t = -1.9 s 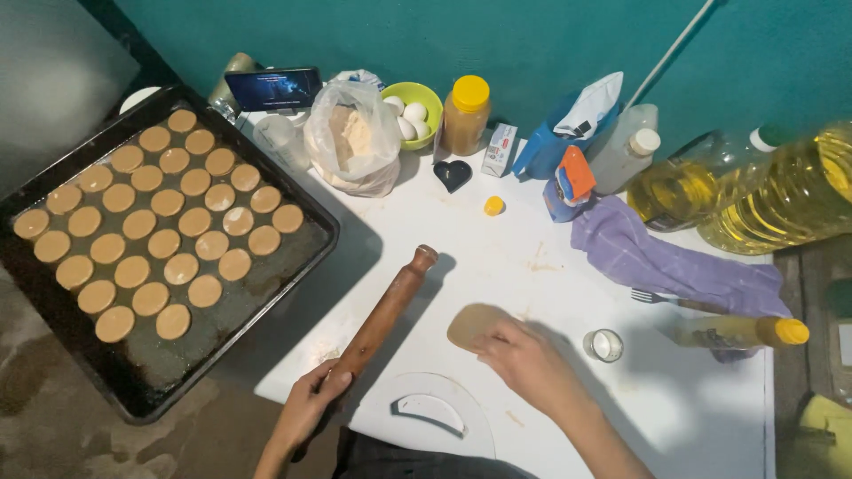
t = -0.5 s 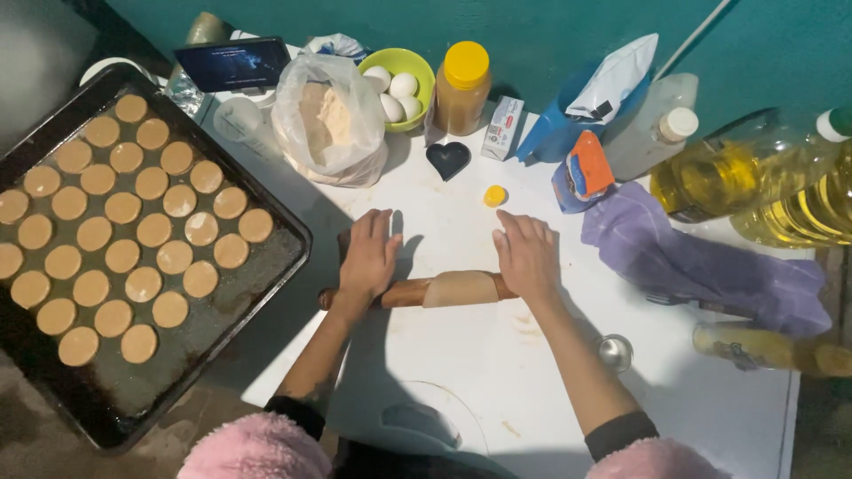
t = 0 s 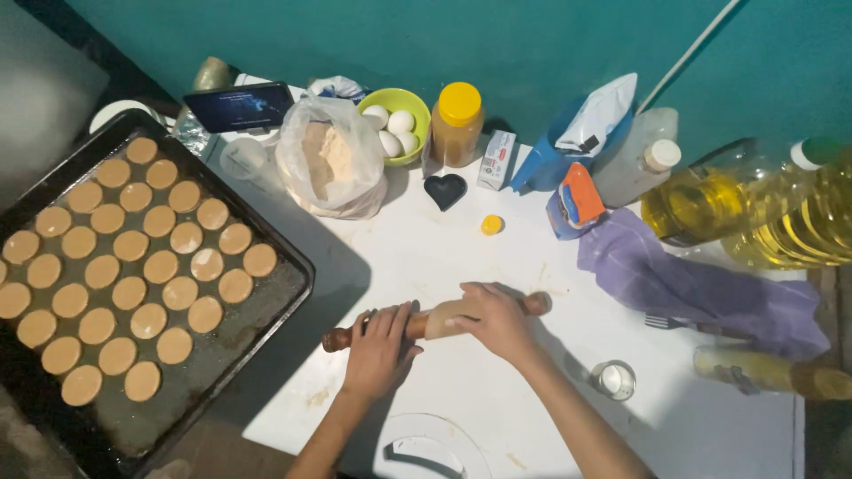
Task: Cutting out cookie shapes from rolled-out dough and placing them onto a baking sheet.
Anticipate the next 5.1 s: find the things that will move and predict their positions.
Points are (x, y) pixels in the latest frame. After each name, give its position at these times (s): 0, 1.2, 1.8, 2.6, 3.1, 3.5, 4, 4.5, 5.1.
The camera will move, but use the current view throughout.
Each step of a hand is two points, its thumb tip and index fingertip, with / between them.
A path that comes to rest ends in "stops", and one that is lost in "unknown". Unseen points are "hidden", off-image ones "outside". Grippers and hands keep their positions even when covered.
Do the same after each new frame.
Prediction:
wooden rolling pin: (434, 322) (445, 386) (425, 435) (406, 401) (428, 445) (438, 441) (377, 386) (333, 355) (346, 349)
rolled-out dough sheet: (450, 317) (466, 390) (458, 456) (451, 377) (463, 397) (476, 393) (547, 436) (471, 354) (477, 352)
left hand: (423, 353)/(407, 306) (432, 410)/(422, 365) (402, 419)/(424, 451) (383, 397)/(416, 439) (406, 450)/outside outside/(431, 467) (379, 423)/(390, 415) (348, 395)/(325, 377) (360, 383)/(322, 354)
right hand: (454, 324)/(463, 290) (483, 398)/(480, 371) outside (504, 407)/(497, 392) (477, 353)/(471, 344) (480, 364)/(467, 341) (545, 416)/(527, 396) (452, 391)/(460, 363) (509, 351)/(520, 342)

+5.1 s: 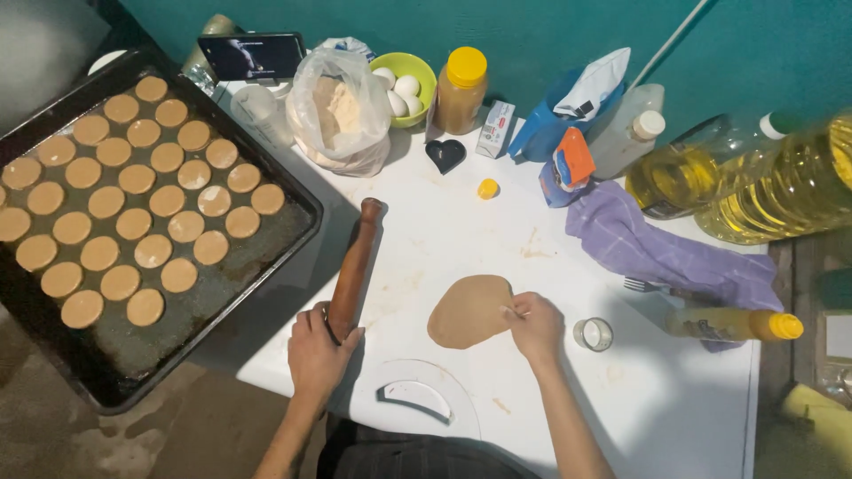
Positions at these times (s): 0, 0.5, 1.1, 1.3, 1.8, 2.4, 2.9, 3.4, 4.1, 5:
round metal cookie cutter: (592, 334) (587, 329) (459, 324) (457, 321) (462, 325) (491, 328) (493, 312) (496, 316) (502, 286) (481, 301)
left hand: (359, 333)/(322, 304) (455, 379)/(457, 337) (445, 379)/(437, 331) (447, 379)/(440, 332) (444, 377)/(439, 336) (443, 349)/(450, 319) (446, 346)/(448, 319) (458, 321)/(462, 309) (448, 327)/(453, 300) (451, 297)/(470, 298)
right hand: (500, 312)/(511, 304) (578, 345)/(607, 314) (452, 349)/(459, 307) (450, 347)/(462, 307) (450, 344)/(467, 311) (483, 345)/(499, 306) (488, 335)/(492, 295) (495, 334)/(509, 317) (491, 307)/(497, 267) (473, 325)/(473, 306)

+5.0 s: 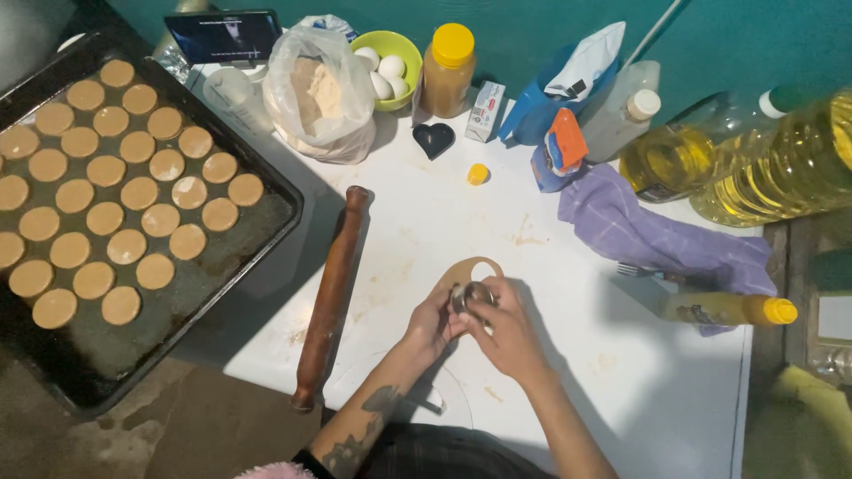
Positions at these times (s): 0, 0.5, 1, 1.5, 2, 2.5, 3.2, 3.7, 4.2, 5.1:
round metal cookie cutter: (474, 298) (458, 285) (465, 284) (463, 286) (464, 285) (467, 288) (468, 302) (506, 303) (520, 325) (526, 328)
round dough cookie: (459, 299) (432, 298) (395, 311) (304, 255) (280, 209) stops
round dough cookie: hidden hidden hidden hidden hidden hidden (446, 318) (436, 307) (253, 236) (255, 235)
left hand: (446, 290)/(465, 291) (416, 288)/(437, 292) (383, 309)/(401, 306) (312, 266)/(317, 249) (282, 221)/(273, 199) (357, 257)/(349, 236) (433, 299)/(456, 298) (411, 298)/(443, 286) (221, 225)/(245, 215) (213, 219)/(211, 207)
right hand: (467, 319)/(467, 301) (465, 304)/(473, 268) (450, 302)/(466, 266) (452, 306)/(458, 273) (455, 304)/(463, 270) (453, 301)/(471, 276) (475, 310)/(471, 296) (530, 313)/(519, 293) (538, 330)/(531, 315) (541, 332)/(534, 321)

